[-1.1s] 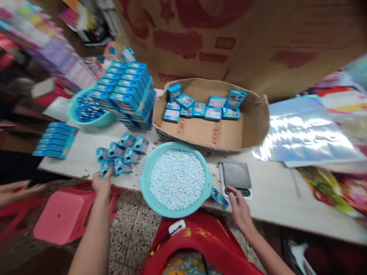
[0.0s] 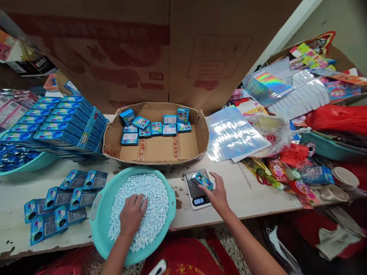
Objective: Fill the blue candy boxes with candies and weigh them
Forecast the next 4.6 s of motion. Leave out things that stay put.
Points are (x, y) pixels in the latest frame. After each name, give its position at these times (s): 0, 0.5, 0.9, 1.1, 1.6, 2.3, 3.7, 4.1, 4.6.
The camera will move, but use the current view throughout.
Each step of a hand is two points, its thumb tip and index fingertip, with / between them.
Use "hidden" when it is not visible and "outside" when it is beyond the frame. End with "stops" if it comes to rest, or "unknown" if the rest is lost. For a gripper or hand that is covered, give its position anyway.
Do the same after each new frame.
blue candy box: (183, 115) (182, 114) (178, 117) (187, 119) (215, 172) (156, 197) (147, 198) (147, 196) (157, 196)
left hand: (146, 201)/(144, 195) (143, 198)/(145, 188) (140, 191)/(139, 183) (141, 188)/(138, 182) (129, 192)/(134, 190) (117, 190)/(123, 193) (116, 186)/(120, 187) (120, 186)/(125, 187) (137, 186)/(135, 182)
right hand: (203, 182)/(209, 173) (182, 111)/(186, 107) (177, 111)/(181, 114) (187, 117)/(186, 117) (225, 164)/(195, 160) (145, 208)/(149, 196) (136, 209)/(138, 197) (136, 205)/(138, 195) (146, 203)/(149, 193)

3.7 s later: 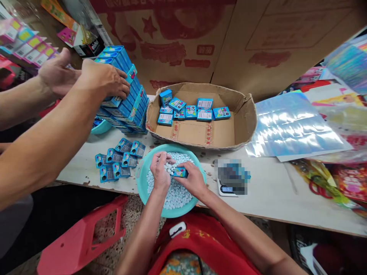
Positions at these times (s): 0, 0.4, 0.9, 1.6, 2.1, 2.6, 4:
blue candy box: (179, 172) (179, 171) (189, 173) (181, 174) (179, 173) (182, 176) (194, 180)
left hand: (164, 153)/(165, 156) (167, 154)/(170, 157) (172, 160)/(170, 157) (163, 162)/(163, 164) (162, 155)/(164, 160) (164, 153)/(166, 159) (172, 162)/(170, 163)
right hand: (175, 177)/(177, 168) (175, 175)/(178, 167) (185, 174)/(188, 167) (179, 179)/(180, 171) (176, 180)/(178, 171) (177, 178)/(178, 170) (200, 188)/(206, 177)

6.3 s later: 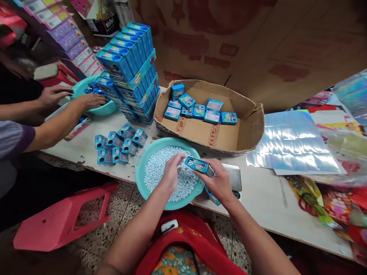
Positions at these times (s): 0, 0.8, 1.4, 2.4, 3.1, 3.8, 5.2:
blue candy box: (196, 165) (128, 160) stops
blue candy box: (212, 196) (215, 194) (239, 175) (242, 177) (208, 168) (179, 164) (180, 161)
left hand: (182, 157)/(184, 154) (133, 163)/(124, 158) (190, 172)/(185, 169) (176, 157)/(177, 161) (178, 156)/(176, 159) (165, 152)/(172, 153) (176, 154)/(176, 152)
right hand: (197, 171)/(200, 162) (212, 195)/(219, 190) (250, 180)/(260, 175) (261, 187)/(264, 181) (205, 172)/(209, 163) (178, 167)/(178, 161) (180, 165)/(179, 158)

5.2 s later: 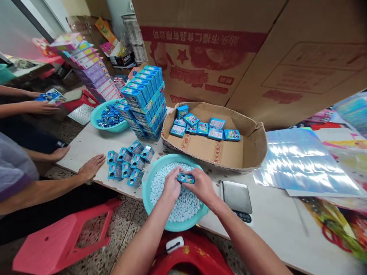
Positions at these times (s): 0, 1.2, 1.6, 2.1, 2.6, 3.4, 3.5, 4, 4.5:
blue candy box: (186, 179) (128, 143) stops
blue candy box: (191, 119) (190, 120) (197, 130) (221, 148) (209, 184) (187, 187) (187, 187) (185, 186) (184, 183)
left hand: (182, 172)/(183, 170) (127, 140)/(125, 138) (176, 168)/(175, 162) (194, 185)/(194, 184) (177, 177)/(176, 177) (175, 165)/(172, 167) (175, 165)/(174, 167) (172, 164)/(176, 172) (175, 165)/(183, 176)
right hand: (186, 183)/(186, 176) (186, 123)/(191, 116) (195, 134)/(196, 131) (222, 156)/(224, 148) (204, 186)/(208, 176) (179, 192)/(185, 182) (179, 192)/(185, 182) (177, 190)/(183, 181) (178, 188)/(183, 180)

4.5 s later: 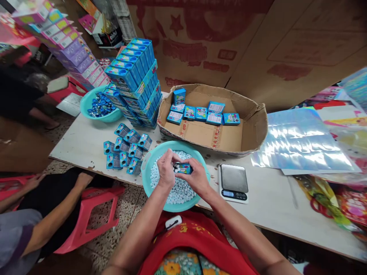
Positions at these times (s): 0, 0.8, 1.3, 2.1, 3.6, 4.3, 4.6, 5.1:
blue candy box: (182, 168) (193, 169) (184, 169) (184, 167) (191, 165) (180, 171) (186, 170) (244, 178)
left hand: (172, 150)/(180, 161) (175, 160)/(173, 165) (170, 154)/(172, 157) (169, 148)/(171, 154) (174, 177)/(175, 174) (162, 148)/(166, 160) (166, 149)/(170, 158) (185, 119)/(180, 111)
right hand: (176, 173)/(181, 165) (189, 173)/(195, 164) (178, 175)/(183, 167) (176, 172)/(182, 163) (185, 168)/(190, 159) (174, 174)/(180, 165) (186, 175)/(193, 165) (247, 174)/(255, 172)

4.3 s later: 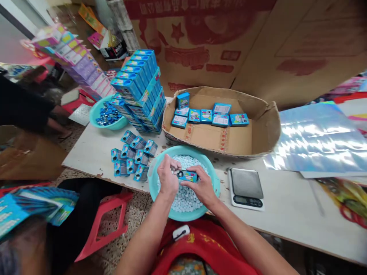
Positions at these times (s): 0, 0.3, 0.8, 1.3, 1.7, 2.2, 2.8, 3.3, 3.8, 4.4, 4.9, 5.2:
blue candy box: (187, 176) (194, 175) (256, 182) stops
blue candy box: (179, 121) (179, 121) (186, 118) (187, 120) (211, 175) (221, 186) (195, 182) (194, 178) (193, 176) (208, 176) (200, 179) (192, 181)
left hand: (168, 154)/(173, 167) (172, 155)/(176, 165) (189, 122)/(184, 114) (198, 128)/(187, 119) (183, 172)/(181, 167) (186, 164)/(185, 168) (179, 161)/(180, 166) (182, 158)/(185, 165) (181, 154)/(185, 158) (198, 162)/(195, 161) (178, 163)/(180, 168) (175, 162)/(177, 166)
right hand: (181, 181)/(187, 171) (195, 182)/(200, 171) (260, 179)/(269, 176) (235, 182)/(252, 169) (208, 176)/(213, 160) (218, 186)/(221, 178) (190, 188)/(193, 179) (189, 184)/(193, 175) (188, 180)/(191, 170) (205, 179)/(208, 170) (196, 183)/(199, 175) (187, 185)/(188, 176)

